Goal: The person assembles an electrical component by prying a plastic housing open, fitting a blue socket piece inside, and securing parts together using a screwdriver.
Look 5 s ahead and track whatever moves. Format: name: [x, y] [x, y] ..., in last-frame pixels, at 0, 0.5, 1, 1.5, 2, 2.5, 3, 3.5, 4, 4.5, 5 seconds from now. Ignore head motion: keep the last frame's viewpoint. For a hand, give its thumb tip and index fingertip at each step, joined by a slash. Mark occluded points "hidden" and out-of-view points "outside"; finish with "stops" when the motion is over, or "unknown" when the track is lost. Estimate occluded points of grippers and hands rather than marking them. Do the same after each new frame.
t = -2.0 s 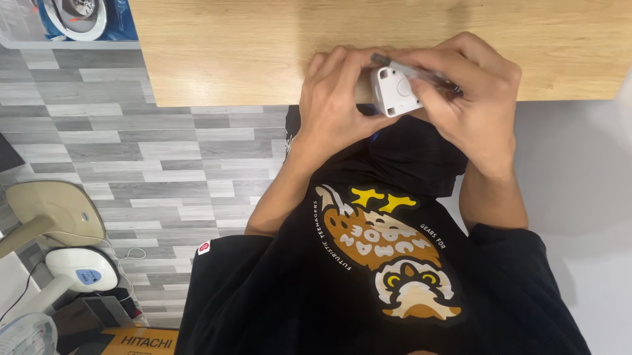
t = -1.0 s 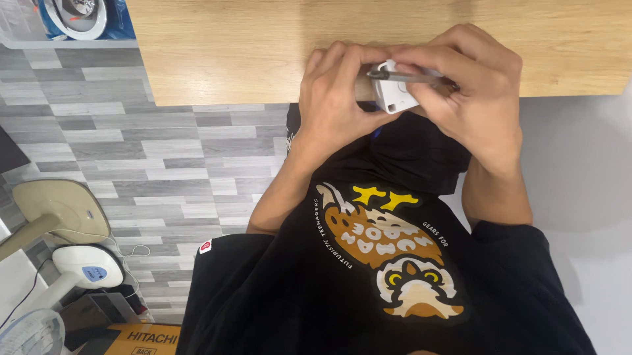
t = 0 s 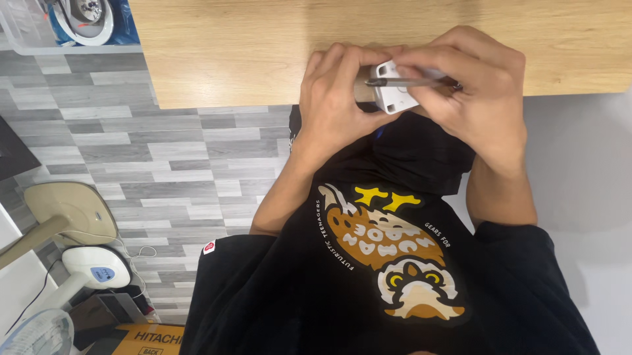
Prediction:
orange-handled screwdriver: [449, 83] [461, 77] [465, 78] [461, 80] [462, 82] [468, 80] [463, 80] stops
white semicircular plastic piece: hidden [409, 53] [412, 54] [413, 55] [414, 55] [414, 55] [414, 55] [413, 54] [412, 54] [436, 57] [462, 59]
right hand: [403, 60]/[401, 57] [416, 47]/[415, 47] [430, 51]/[421, 51] [421, 50]/[416, 51] [423, 50]/[419, 54] [436, 55]/[426, 53] [434, 59]/[422, 52] [434, 59]/[422, 55] [433, 52]/[422, 52] [426, 53]/[419, 51] [422, 50]/[419, 51]

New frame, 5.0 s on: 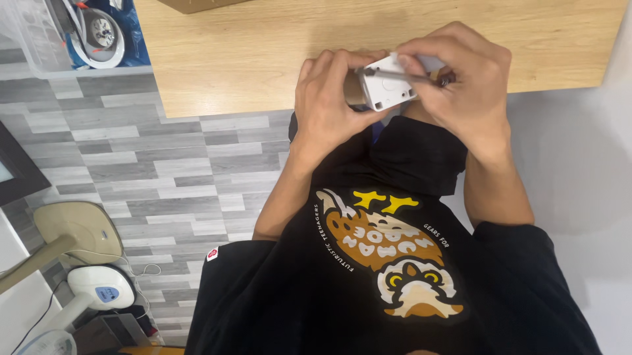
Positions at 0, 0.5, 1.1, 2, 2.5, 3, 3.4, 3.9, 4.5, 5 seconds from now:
white hollow plastic housing: [387, 84] [367, 77] [389, 79] [391, 88] stops
orange-handled screwdriver: [442, 79] [494, 80] [469, 89] [442, 89] [435, 84] [438, 86] [432, 84] [429, 81] [428, 83] [425, 86]
white semicircular plastic piece: [440, 58] [465, 59] [446, 72] [426, 75] hidden hidden hidden hidden hidden hidden
left hand: [401, 100]/[370, 62] [387, 98]/[361, 29] [387, 101]/[377, 58] [402, 108]/[381, 69] [402, 107]/[384, 64] stops
right hand: [403, 52]/[400, 53] [459, 54]/[466, 40] [436, 69]/[443, 60] [414, 74]/[402, 63] [411, 71]/[398, 73] [415, 67]/[402, 69] [402, 62]/[394, 63] [406, 67]/[395, 62] [393, 62]/[390, 64] [390, 65]/[385, 65]

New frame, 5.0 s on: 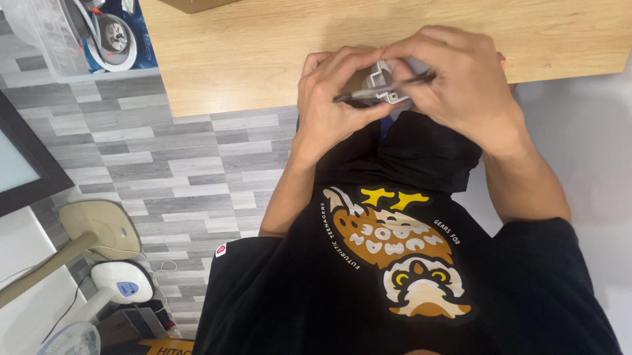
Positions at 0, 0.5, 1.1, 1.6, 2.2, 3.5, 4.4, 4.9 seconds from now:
orange-handled screwdriver: [428, 77] [427, 79] [429, 75] [434, 74] [432, 77] [460, 74] [436, 90] [438, 90]
white semicircular plastic piece: hidden hidden hidden hidden hidden [444, 63] [427, 74] [428, 74]
right hand: [391, 57]/[385, 57] [392, 54]/[385, 59] [393, 57]/[388, 57] [399, 55]/[392, 57] [394, 57]/[390, 58] [415, 56]/[412, 61] [403, 88]/[404, 93] [407, 91]/[405, 94]

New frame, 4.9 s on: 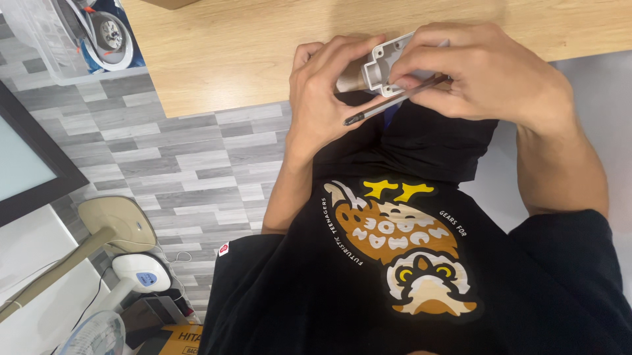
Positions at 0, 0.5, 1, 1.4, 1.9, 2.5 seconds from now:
orange-handled screwdriver: [438, 78] [437, 78] [435, 79] [434, 81] [422, 87] [445, 31]
right hand: [405, 81]/[402, 85] [409, 86]/[401, 84] [404, 88]/[392, 80] [407, 89]/[394, 83] [393, 99]/[381, 82] [425, 36]/[412, 30]

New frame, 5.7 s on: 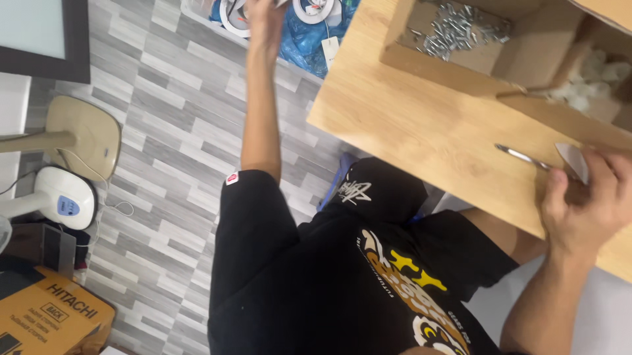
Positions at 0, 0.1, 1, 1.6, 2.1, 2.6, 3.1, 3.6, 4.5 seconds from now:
orange-handled screwdriver: [561, 173] [556, 167] [480, 97] stops
white semicircular plastic piece: [573, 160] [560, 152] [455, 80] stops
white housing with blue socket: hidden [260, 23] [392, 117] [393, 113] [396, 114] [403, 122] [399, 118] [402, 115] [400, 120]
right hand: [563, 168]/[584, 156] [551, 155]/[570, 146] [388, 134]/[402, 99] [384, 136]/[402, 95] [382, 139]/[404, 96] [383, 137]/[405, 98] stops

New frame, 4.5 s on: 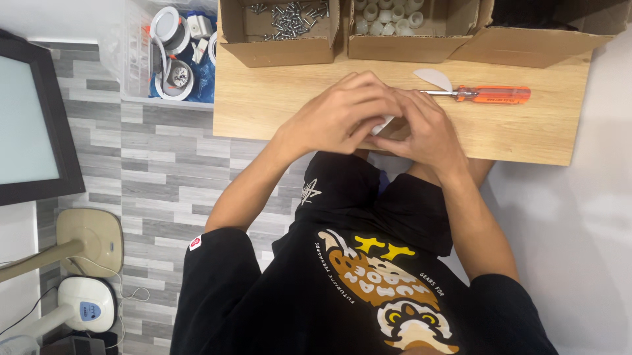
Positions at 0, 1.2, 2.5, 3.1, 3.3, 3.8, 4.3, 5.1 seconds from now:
orange-handled screwdriver: [456, 94] [456, 94] [456, 94] [464, 98] [478, 110] [481, 157] [471, 165] [464, 171]
white housing with blue socket: [380, 118] [384, 115] [380, 114] [365, 113] [368, 115] [373, 112] [375, 116] [376, 117]
left hand: [383, 117]/[399, 115] [395, 120]/[384, 104] [358, 125]/[389, 114] [377, 136]/[384, 99] [362, 140]/[380, 97] [393, 139]/[382, 100] [387, 136]/[388, 103] [390, 136]/[389, 105]
right hand: [369, 133]/[386, 95] [368, 131]/[385, 100] [406, 125]/[419, 94] [479, 110]/[495, 98] [500, 126]/[521, 114] [525, 168]/[523, 161] [514, 176]/[516, 170] [510, 175]/[495, 181]

